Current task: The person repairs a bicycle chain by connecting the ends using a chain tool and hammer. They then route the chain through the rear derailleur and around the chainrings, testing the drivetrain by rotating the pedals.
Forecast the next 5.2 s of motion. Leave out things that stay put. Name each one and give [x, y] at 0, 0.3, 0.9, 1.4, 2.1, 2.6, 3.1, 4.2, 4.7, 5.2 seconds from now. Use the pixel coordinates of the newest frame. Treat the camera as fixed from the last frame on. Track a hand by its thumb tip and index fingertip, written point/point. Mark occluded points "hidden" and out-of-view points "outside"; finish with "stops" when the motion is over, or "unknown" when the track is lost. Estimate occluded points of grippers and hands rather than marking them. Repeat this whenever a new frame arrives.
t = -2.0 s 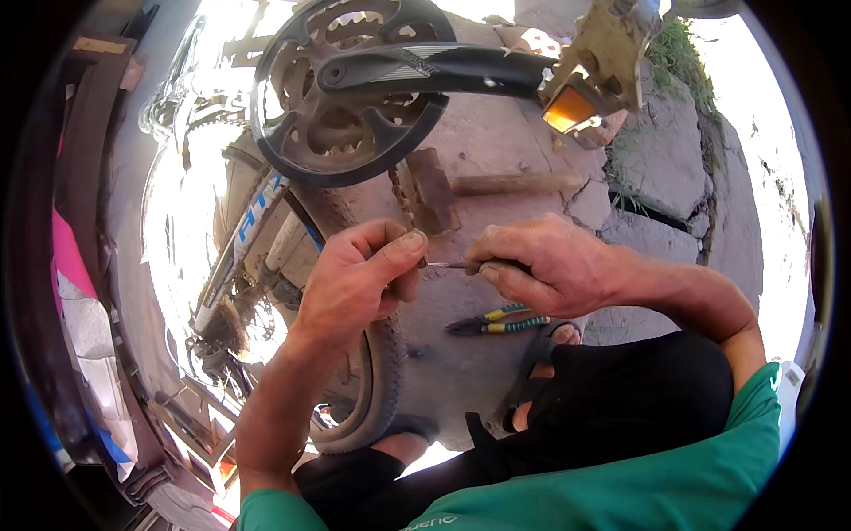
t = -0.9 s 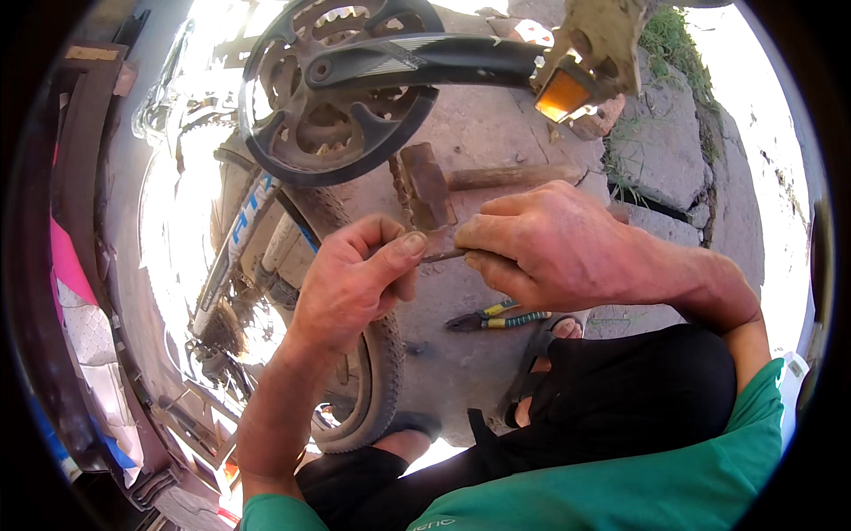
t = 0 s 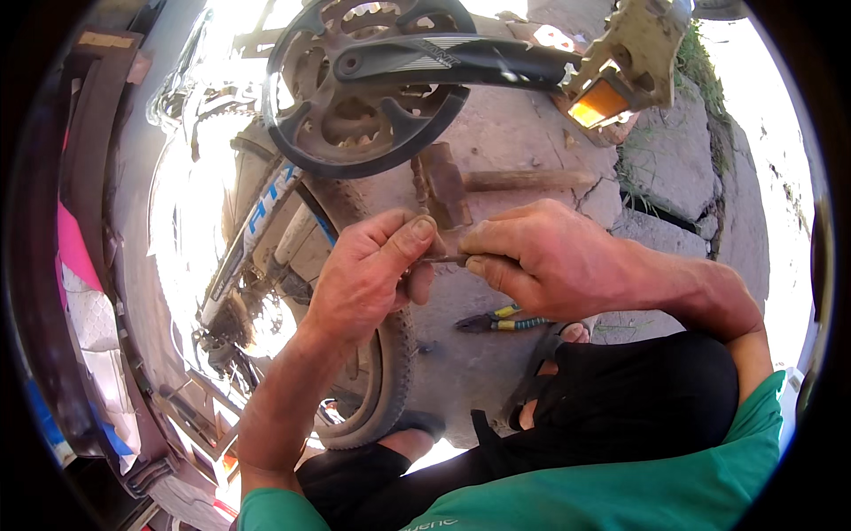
bicycle chain: [423, 212] [420, 213] [411, 268] [418, 268] [408, 275] [402, 280] [400, 280] [404, 262] [412, 262] [419, 263]
wooden-handled screwdriver: [505, 256] [492, 257] [508, 247] [530, 242] [536, 226] [498, 235] [489, 233] [496, 239] [521, 229] [527, 226]
left hand: [427, 217]/[437, 251] [421, 215]/[435, 250] [425, 215]/[441, 251] [427, 220]/[441, 246] [424, 225]/[429, 241] [414, 229]/[422, 240] [407, 234]/[416, 241] [391, 223]/[412, 248] [398, 226]/[417, 246] [409, 224]/[424, 245]
right hand: [486, 270]/[485, 258] [466, 269]/[459, 271] [486, 263]/[485, 248] [497, 266]/[498, 250] [505, 255]/[507, 245] [473, 258]/[463, 240] [461, 257]/[460, 251] [479, 251]/[479, 247] [494, 250]/[493, 238] [488, 256]/[498, 242]

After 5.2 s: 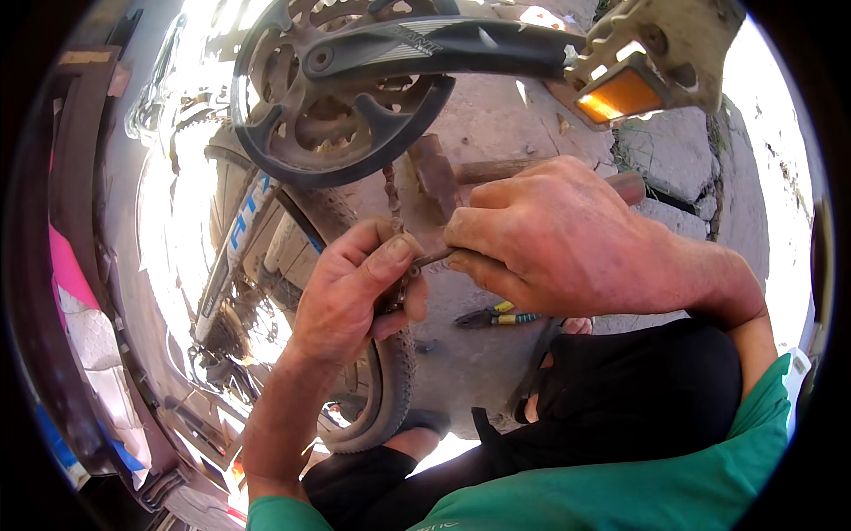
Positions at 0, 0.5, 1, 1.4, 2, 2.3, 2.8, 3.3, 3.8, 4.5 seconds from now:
bicycle chain: [411, 271] [413, 275] [431, 270] [430, 269] [426, 267] [433, 267] [436, 267] stops
wooden-handled screwdriver: [525, 226] [503, 217] [494, 232] [492, 233] [493, 235] [528, 223] [531, 214] [513, 228] [526, 214] [525, 179]
left hand: [397, 231]/[415, 251] [398, 223]/[424, 261] [421, 221]/[442, 258] [425, 220]/[441, 260] [420, 220]/[436, 259] [426, 217]/[445, 262] [438, 215]/[452, 262] [435, 216]/[449, 264] stops
right hand: [484, 260]/[494, 243] [461, 264]/[484, 235] [464, 269]/[475, 258] [455, 270]/[473, 268] [460, 265]/[487, 270] [485, 255]/[503, 243] [484, 258]/[500, 234] [486, 250]/[500, 243] [506, 236]/[550, 210] [505, 214]/[518, 181]

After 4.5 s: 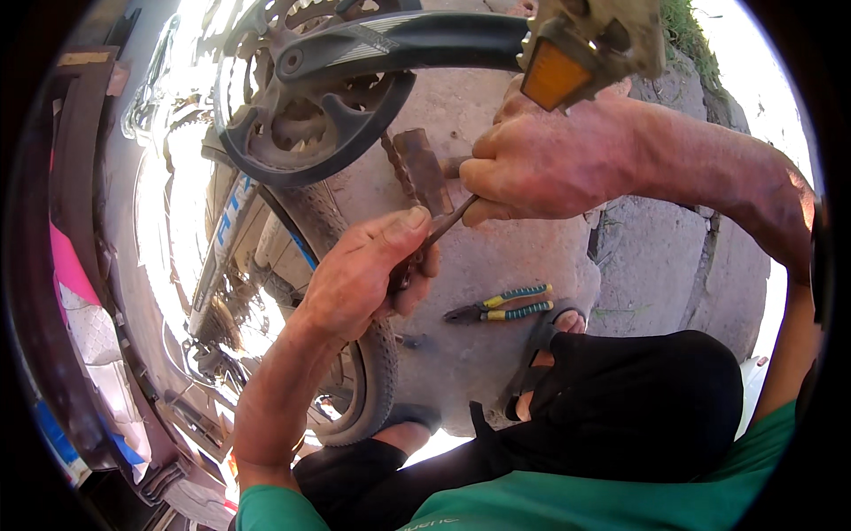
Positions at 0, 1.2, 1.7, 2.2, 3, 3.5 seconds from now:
bicycle chain: [415, 259] [414, 261] [414, 257] [430, 249] [439, 244] [448, 238]
wooden-handled screwdriver: [505, 174] [477, 162] [500, 194] hidden hidden hidden
left hand: [415, 207]/[429, 265] [415, 203]/[429, 259] [409, 207]/[425, 262] [421, 203]/[446, 251] [427, 209]/[453, 228] [446, 208]/[461, 235]
right hand: [484, 209]/[498, 175] [478, 198]/[470, 164] [493, 213]/[503, 185] [467, 283]/[463, 262] [423, 268]/[411, 229] [431, 244]/[430, 233]

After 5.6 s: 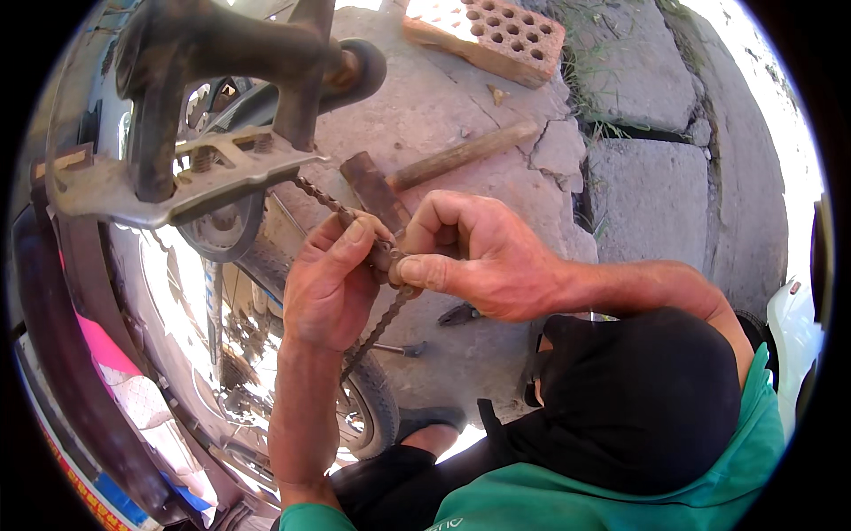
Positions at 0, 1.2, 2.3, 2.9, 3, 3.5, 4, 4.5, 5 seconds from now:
left hand: [356, 225]/[375, 224] [368, 228]/[374, 219] [372, 224]/[379, 224] [361, 225]/[376, 233] [358, 232]/[375, 234] [360, 237]/[370, 237] [373, 238]/[364, 248] [376, 230]/[366, 240] [374, 225]/[368, 234]
right hand: [405, 268]/[421, 261] [409, 264]/[419, 256] [408, 263]/[414, 251] [406, 264]/[408, 247] [404, 264]/[407, 246] [402, 260]/[400, 251] [410, 247]/[398, 241] [399, 251]/[398, 231] [393, 243]/[376, 208]

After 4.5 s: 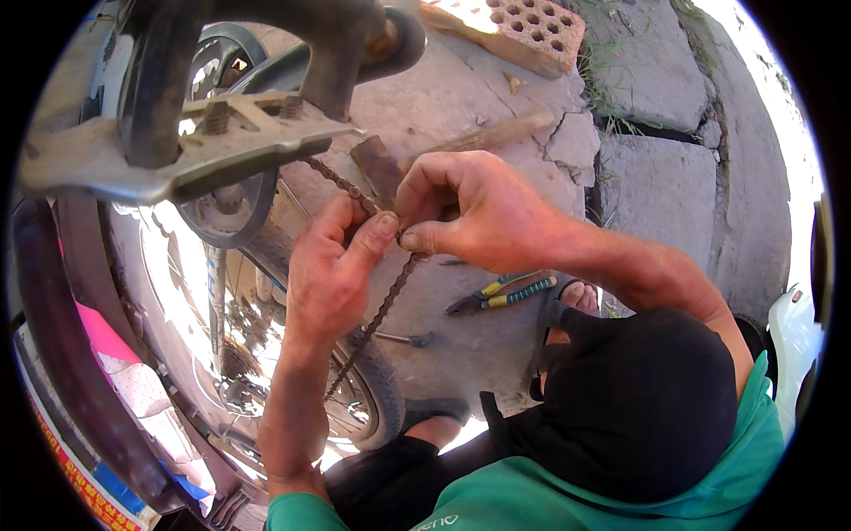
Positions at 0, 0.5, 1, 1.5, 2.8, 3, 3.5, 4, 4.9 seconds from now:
bicycle chain: [400, 239] [408, 252] [402, 245] [389, 251] [379, 233] [381, 237] [376, 242] [375, 254] [375, 250]
left hand: [392, 217]/[380, 227] [390, 212]/[382, 220] [392, 209]/[396, 210] [391, 256]/[392, 235] [360, 194]/[378, 223] [365, 203]/[365, 233] [351, 229]/[366, 259] [348, 234]/[365, 264] [346, 237]/[375, 246]
right hand: [415, 239]/[414, 219] [410, 231]/[392, 194] [406, 233]/[406, 212] [397, 251]/[389, 222] [390, 238]/[393, 263] [389, 236]/[395, 260] [393, 241]/[396, 263] [390, 268]/[395, 271] [394, 249]/[393, 272]

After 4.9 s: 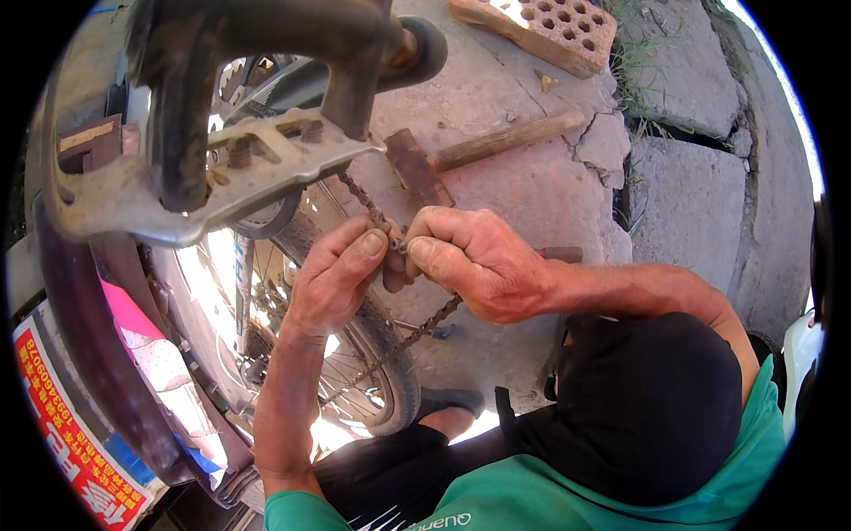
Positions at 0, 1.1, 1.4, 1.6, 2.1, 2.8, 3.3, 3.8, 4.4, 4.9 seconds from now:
left hand: [371, 231]/[400, 241] [379, 235]/[401, 249] [383, 233]/[399, 249] [388, 233]/[392, 252] [386, 237]/[384, 261] [395, 225]/[399, 253] [384, 227]/[390, 252] [367, 235]/[398, 244] stops
right hand: [418, 246]/[416, 267] [414, 236]/[424, 257] [414, 233]/[421, 253] [415, 233]/[424, 252] [408, 240]/[422, 254] [419, 247]/[419, 263] [415, 255]/[420, 277] [408, 264]/[421, 269] [413, 256]/[416, 270] [407, 260]/[427, 271]

